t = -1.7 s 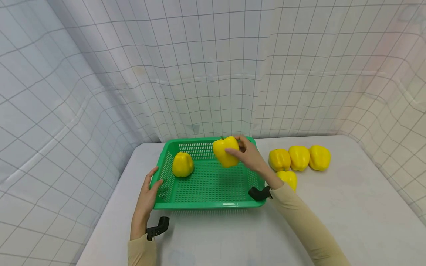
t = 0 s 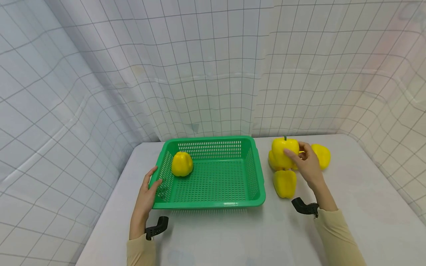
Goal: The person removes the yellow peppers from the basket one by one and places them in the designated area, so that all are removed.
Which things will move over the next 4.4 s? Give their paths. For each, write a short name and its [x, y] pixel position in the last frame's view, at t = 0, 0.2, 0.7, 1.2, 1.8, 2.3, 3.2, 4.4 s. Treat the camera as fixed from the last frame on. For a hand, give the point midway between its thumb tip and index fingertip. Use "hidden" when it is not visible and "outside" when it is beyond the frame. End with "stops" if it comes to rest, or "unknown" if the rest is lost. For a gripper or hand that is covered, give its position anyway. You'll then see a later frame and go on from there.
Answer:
yellow bell pepper: [285, 153] [290, 155] [301, 161] [311, 168] [308, 177] [307, 181] stops
right hand: [283, 147] [289, 149] [301, 155] [310, 163] [307, 170] [305, 173] [306, 176] [309, 167]

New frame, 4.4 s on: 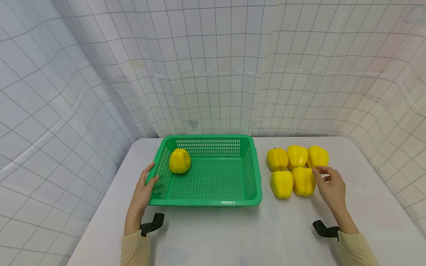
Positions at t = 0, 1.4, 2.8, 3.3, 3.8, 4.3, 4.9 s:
yellow bell pepper: [180, 161] [180, 161] [179, 161] [183, 161] [189, 162] [197, 165] [203, 166]
right hand: [307, 169] [207, 156] [170, 158] [176, 157] [184, 161] [191, 163] [194, 163]

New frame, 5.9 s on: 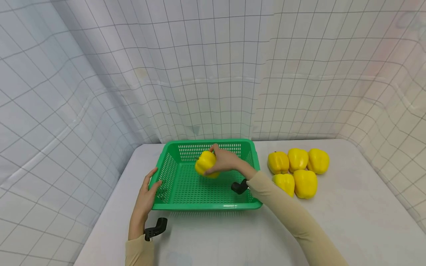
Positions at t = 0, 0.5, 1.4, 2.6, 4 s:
yellow bell pepper: [207, 164] [212, 159] [240, 157] [306, 163] [329, 177]
right hand: [201, 162] [207, 155] [236, 153] [304, 158] [328, 173]

